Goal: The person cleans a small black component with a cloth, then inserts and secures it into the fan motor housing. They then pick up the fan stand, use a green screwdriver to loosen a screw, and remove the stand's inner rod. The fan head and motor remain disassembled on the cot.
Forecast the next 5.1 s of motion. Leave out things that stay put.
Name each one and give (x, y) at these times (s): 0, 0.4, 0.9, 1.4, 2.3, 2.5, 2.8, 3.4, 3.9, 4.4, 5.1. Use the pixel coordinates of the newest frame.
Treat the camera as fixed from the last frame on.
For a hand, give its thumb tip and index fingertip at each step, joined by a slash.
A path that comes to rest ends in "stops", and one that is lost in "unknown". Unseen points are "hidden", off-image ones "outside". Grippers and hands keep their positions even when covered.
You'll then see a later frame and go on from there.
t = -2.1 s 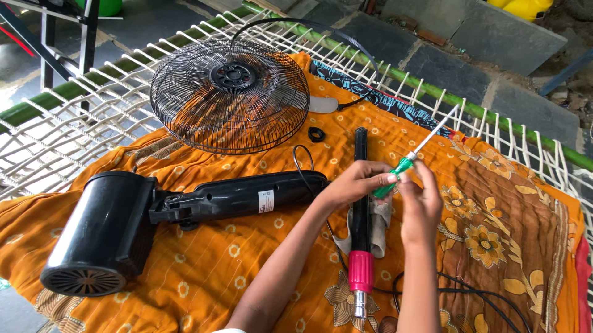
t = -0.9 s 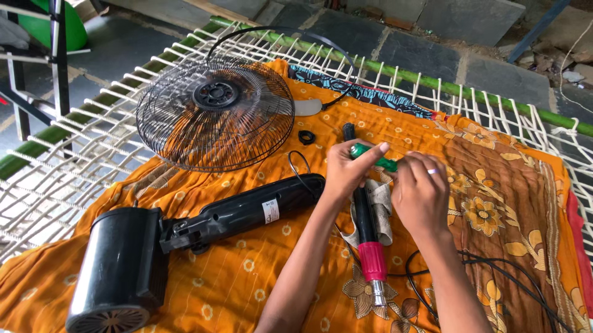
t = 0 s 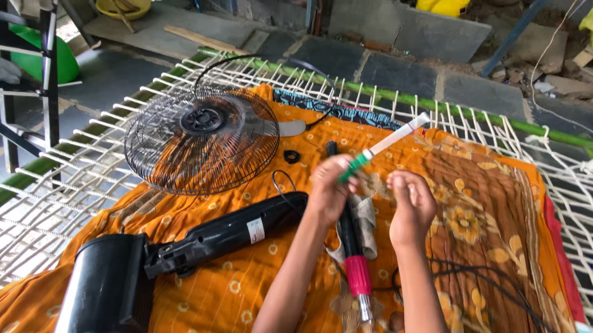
green screwdriver handle: (353, 168) (378, 204) (369, 202) (372, 193) (369, 191) (366, 188) (364, 186) (363, 191) (365, 192) (369, 193) (351, 175)
metal screwdriver shaft: (398, 135) (425, 172) (405, 163) (408, 163) (416, 172) (411, 164) (408, 156) (407, 162) (411, 166) (414, 176) (483, 186)
left hand: (346, 166)/(352, 165) (374, 190)/(388, 205) (364, 193)/(378, 208) (373, 191)/(377, 202) (376, 194)/(373, 184) (376, 190)/(368, 182) (376, 186)/(366, 182) (377, 190)/(366, 188) (379, 192)/(368, 190) (375, 195)/(368, 186) (353, 176)/(352, 175)
right hand: (401, 182)/(403, 172) (405, 188)/(380, 180) (392, 182)/(375, 191) (388, 177)/(372, 180) (385, 182)/(377, 177) (387, 184)/(378, 176) (389, 186)/(382, 176) (384, 184)/(393, 173) (384, 185)/(391, 177) (387, 187)/(396, 176) (472, 190)/(473, 189)

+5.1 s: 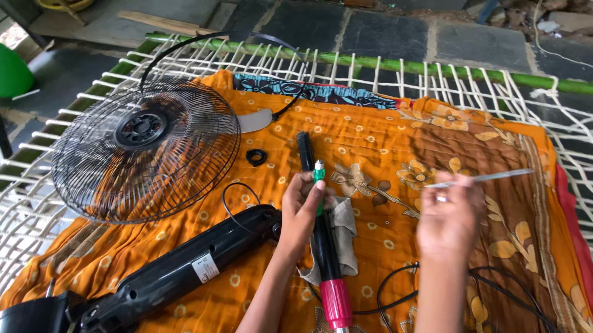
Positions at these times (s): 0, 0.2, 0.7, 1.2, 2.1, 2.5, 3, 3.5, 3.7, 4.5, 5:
green screwdriver handle: (319, 183) (318, 189) (311, 193) (317, 204) (276, 206) (281, 196) (286, 199) stops
metal screwdriver shaft: (479, 179) (454, 172) (389, 177) (370, 180) (401, 185) (419, 278) (384, 263) (353, 254) (352, 255) (346, 260) hidden
black fan stand pole with pink collar: (322, 233) (322, 233) (322, 233) (298, 235) (275, 253) (254, 239) (246, 241) (251, 232) (250, 232) (244, 235) (238, 223)
left hand: (320, 184)/(321, 182) (323, 189)/(321, 186) (324, 189)/(316, 195) (329, 204)/(321, 203) (302, 189)/(286, 203) (300, 182)/(292, 193) (304, 183)/(296, 195) (305, 184)/(296, 196) (305, 184)/(298, 196) (306, 185)/(298, 196) (306, 185)/(293, 194)
right hand: (466, 185)/(468, 182) (437, 181)/(439, 170) (382, 186)/(386, 176) (363, 191)/(365, 183) (407, 193)/(404, 178) (432, 307)/(416, 276) (363, 256)/(365, 232) (355, 267)/(378, 225) (363, 264)/(365, 250) (342, 260)/(339, 225) (326, 256)/(324, 216)

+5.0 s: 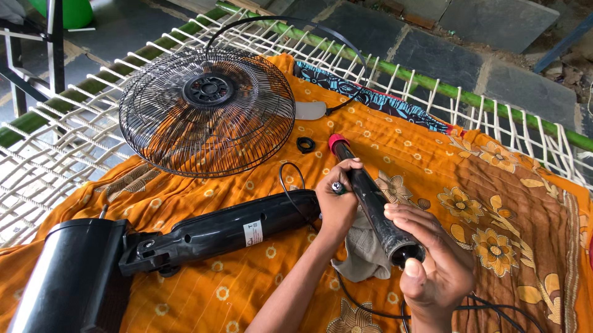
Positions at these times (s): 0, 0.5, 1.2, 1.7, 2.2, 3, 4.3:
green screwdriver handle: (337, 188) (339, 188) (353, 192) (334, 188) (333, 189) (336, 186) (418, 260)
metal screwdriver shaft: hidden hidden (506, 290) (439, 262) (440, 240) (453, 288) (506, 284)
black fan stand pole with pink collar: (370, 196) (374, 201) (388, 210) (365, 198) (362, 199) (365, 195) (389, 195)
left hand: (358, 184)/(345, 188) (357, 186)/(348, 189) (367, 194)/(362, 194) (358, 179)/(340, 185) (360, 183)/(341, 183) (361, 179)/(341, 181) (430, 259)/(458, 220)
right hand: (407, 253)/(399, 216) (436, 271)/(418, 219) (542, 297)/(543, 277) (441, 233)/(447, 213) (462, 221)/(455, 208) (426, 271)/(440, 263) (448, 242)/(462, 249)

